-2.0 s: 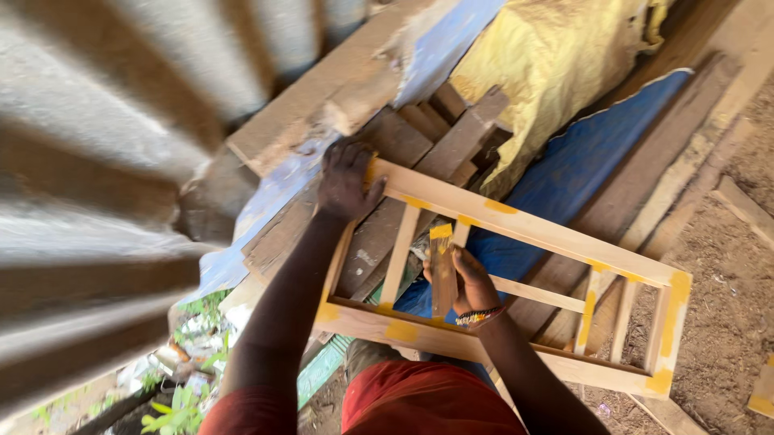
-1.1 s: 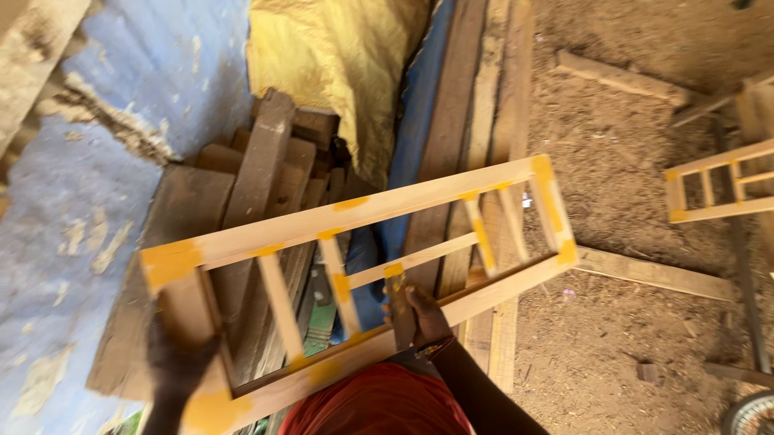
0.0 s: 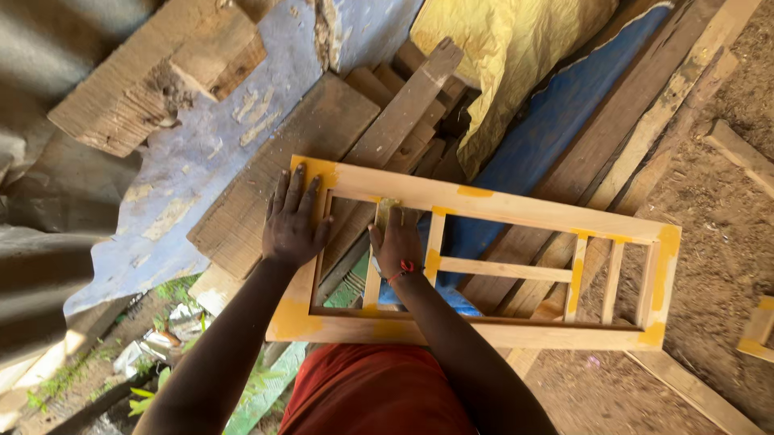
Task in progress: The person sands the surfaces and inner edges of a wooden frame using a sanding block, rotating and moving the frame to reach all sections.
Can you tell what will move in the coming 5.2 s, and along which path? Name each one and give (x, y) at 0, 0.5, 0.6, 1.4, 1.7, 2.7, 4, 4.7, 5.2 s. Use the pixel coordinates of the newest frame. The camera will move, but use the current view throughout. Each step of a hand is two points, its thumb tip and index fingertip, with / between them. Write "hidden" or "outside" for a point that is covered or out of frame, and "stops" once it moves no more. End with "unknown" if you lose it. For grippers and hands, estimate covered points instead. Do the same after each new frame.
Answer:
wooden lattice frame with yellow filler patches: (478, 263) (462, 251) (460, 252) (452, 254) (450, 245) (449, 251) (471, 252) (483, 270) (489, 270)
flat yellow-tipped sanding/scraping tool: (383, 220) (383, 206) (384, 204) (365, 206) (391, 190) (422, 201) (419, 257) (421, 239) (402, 231)
left hand: (329, 218)/(315, 176) (332, 196)/(322, 153) (333, 194)/(324, 151) (341, 182)/(337, 141) (340, 178)/(334, 138) (335, 177)/(329, 141) (326, 195)/(310, 157) (327, 220)/(323, 194) (326, 224)/(319, 207)
right hand: (372, 228)/(392, 210) (370, 216)/(388, 202) (369, 213)/(387, 199) (364, 222)/(370, 197) (396, 207)/(388, 182) (426, 215)/(426, 198) (423, 253)/(411, 247) (416, 233)/(407, 224) (407, 233)/(395, 224)

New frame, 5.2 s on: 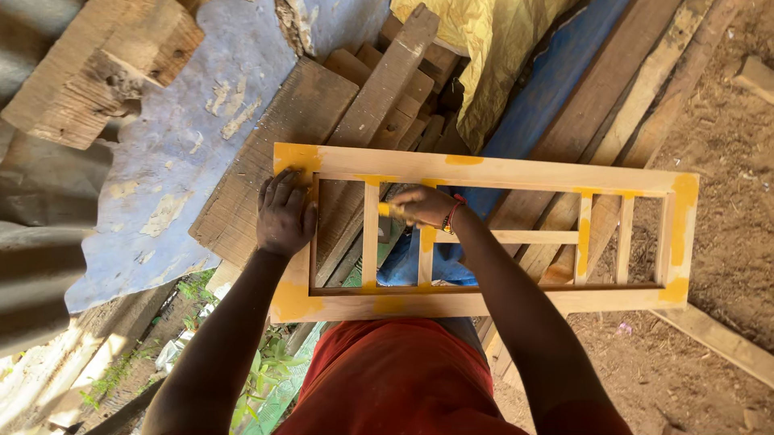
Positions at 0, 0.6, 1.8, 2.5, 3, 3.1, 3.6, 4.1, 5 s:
wooden lattice frame with yellow filler patches: (484, 236) (483, 255) (506, 244) (474, 233) (488, 237) (486, 246) (475, 264) (526, 294) (549, 291)
flat yellow-tipped sanding/scraping tool: (399, 211) (441, 292) (445, 282) (430, 267) (442, 276) (451, 284) (460, 313) (539, 361) (688, 383)
left hand: (314, 205)/(306, 189) (351, 221)/(373, 208) (381, 222)/(393, 220) (380, 222)/(375, 200) (395, 237)/(407, 221) (396, 243)/(410, 229) (392, 278)/(414, 260) (465, 314)/(489, 306) (547, 367)/(545, 365)
right hand: (402, 212)/(392, 205) (444, 282)/(434, 267) (449, 289)/(443, 271) (432, 271)/(426, 255) (453, 266)/(440, 253) (460, 269)/(442, 257) (482, 301)/(462, 284) (569, 351)/(530, 334) (711, 374)/(683, 358)

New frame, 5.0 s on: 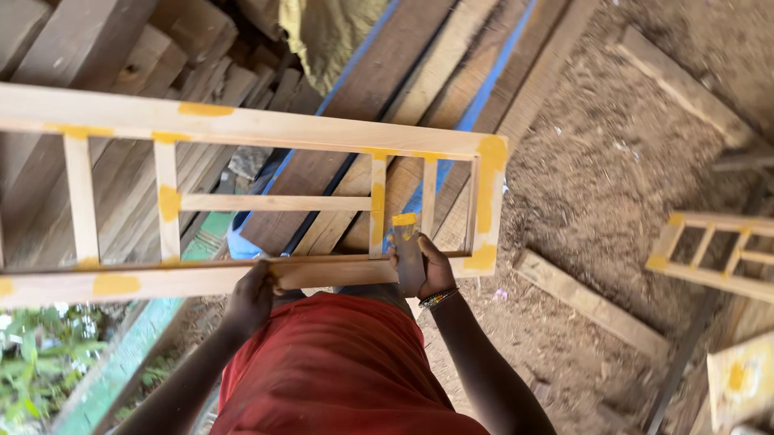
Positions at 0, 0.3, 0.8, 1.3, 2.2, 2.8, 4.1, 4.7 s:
wooden lattice frame with yellow filler patches: (242, 202) (254, 189) (262, 179) (250, 146) (255, 134) (255, 138) (278, 143) (280, 140)
flat yellow-tipped sanding/scraping tool: (409, 254) (489, 217) (532, 217) (514, 232) (451, 202) (357, 213) (360, 232) (369, 231)
left hand: (269, 276)/(270, 275) (231, 283)/(237, 296) (235, 262)/(239, 259) (201, 225)/(214, 229) (283, 230)/(282, 239) (307, 243)/(305, 254) (321, 245)/(310, 250) (322, 244)/(308, 247)
right hand: (422, 239)/(407, 232) (502, 200)/(490, 195) (546, 197)/(531, 187) (530, 210)/(519, 202) (466, 188)/(444, 177) (360, 234)/(347, 234) (371, 250)/(356, 240) (380, 246)/(361, 234)

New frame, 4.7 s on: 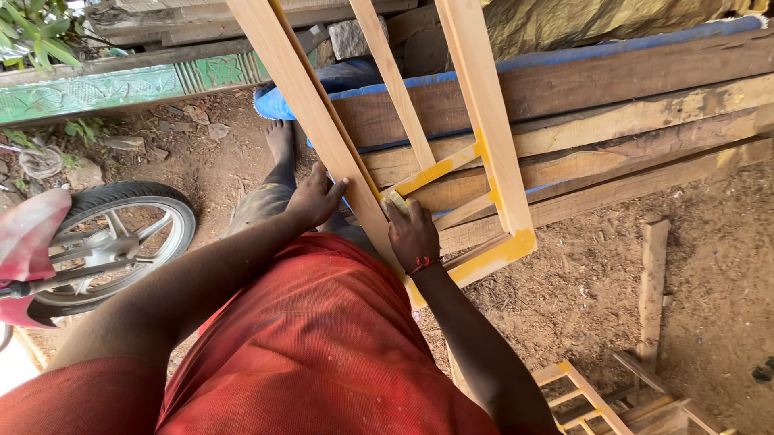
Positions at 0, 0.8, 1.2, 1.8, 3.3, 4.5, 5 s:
wooden lattice frame with yellow filler patches: (382, 60) (379, 59) (381, 64) (382, 70) (387, 77) (394, 78) (407, 87)
flat yellow-tipped sanding/scraping tool: (397, 203) (385, 190) (415, 206) (401, 189) (405, 180) (404, 216) (451, 240)
left hand: (346, 181)/(327, 172) (347, 186)/(322, 174) (347, 186)/(321, 174) (346, 187)/(323, 175) (348, 183)/(324, 174) (359, 212)/(348, 206) (394, 211)/(396, 204)
right hand: (395, 222)/(389, 200) (382, 212)/(374, 192) (404, 216)/(391, 199) (396, 194)/(379, 184) (394, 191)/(377, 185) (405, 236)/(402, 230) (454, 250)/(449, 231)

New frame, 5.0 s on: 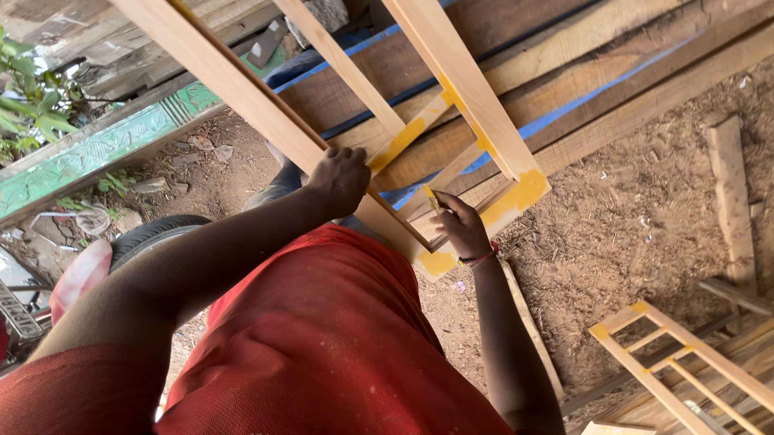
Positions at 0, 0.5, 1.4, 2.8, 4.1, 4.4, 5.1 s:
wooden lattice frame with yellow filler patches: (333, 54) (335, 62) (334, 71) (332, 63) (334, 65) (336, 67) (300, 46)
flat yellow-tipped sanding/scraping tool: (435, 203) (445, 199) (390, 176) (393, 194) (394, 182) (396, 209) (451, 242)
left hand: (359, 187)/(361, 180) (352, 205)/(336, 215) (339, 195)/(335, 199) (343, 196)/(338, 204) (342, 197)/(334, 208) (344, 198)/(335, 209) (381, 231)/(384, 208)
right hand: (439, 213)/(432, 195) (436, 215)/(421, 203) (398, 191)/(385, 176) (401, 203)/(383, 199) (387, 193)/(367, 188) (398, 227)/(388, 209) (445, 257)/(445, 238)

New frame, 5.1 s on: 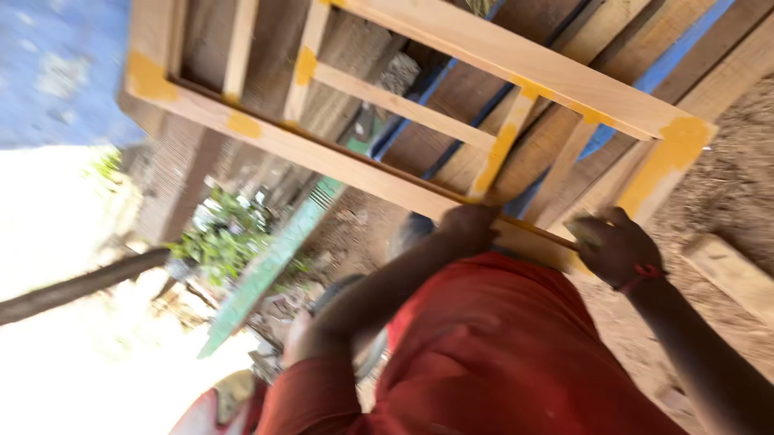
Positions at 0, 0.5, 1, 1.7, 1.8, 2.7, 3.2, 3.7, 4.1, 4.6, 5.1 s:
wooden lattice frame with yellow filler patches: (381, 103) (367, 96) (366, 93) (371, 102) (373, 95) (386, 103) stops
flat yellow-tipped sanding/scraping tool: (585, 230) (568, 215) (558, 217) (560, 218) (549, 213) (567, 230) (569, 219) (564, 220) (579, 226) (562, 231) (567, 214)
left hand: (502, 238)/(499, 214) (513, 234)/(506, 228) (508, 227)/(504, 216) (507, 230)/(502, 219) (507, 230)/(503, 220) (497, 241)/(497, 231) (491, 241)/(493, 233) stops
right hand: (583, 248)/(576, 227) (560, 224)/(556, 208) (558, 230)/(551, 207) (551, 231)/(555, 209) (543, 231)/(547, 214) (556, 237)/(558, 232) (562, 238)/(562, 217) (549, 238)/(558, 211) (565, 244)/(570, 220) (559, 237)/(556, 228) (569, 230)/(567, 215)

